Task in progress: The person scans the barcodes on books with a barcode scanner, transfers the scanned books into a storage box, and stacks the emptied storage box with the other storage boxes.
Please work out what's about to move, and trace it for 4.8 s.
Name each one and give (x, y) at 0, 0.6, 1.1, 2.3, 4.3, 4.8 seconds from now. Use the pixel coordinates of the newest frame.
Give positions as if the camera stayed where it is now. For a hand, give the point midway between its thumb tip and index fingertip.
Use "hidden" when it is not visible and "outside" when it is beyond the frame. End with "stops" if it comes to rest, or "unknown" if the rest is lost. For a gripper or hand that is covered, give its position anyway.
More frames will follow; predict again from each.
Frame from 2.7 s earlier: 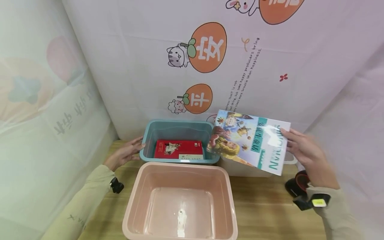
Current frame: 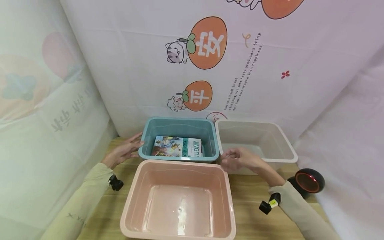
pink plastic storage box: (179, 200) (179, 200) (180, 201) (220, 152) (264, 132) (257, 136)
right hand: (227, 162) (224, 184) (227, 183) (268, 127) (299, 117) (288, 126)

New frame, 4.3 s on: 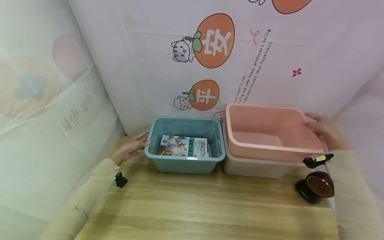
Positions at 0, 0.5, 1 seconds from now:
pink plastic storage box: (273, 133) (266, 137) hidden
right hand: (311, 117) (299, 126) unknown

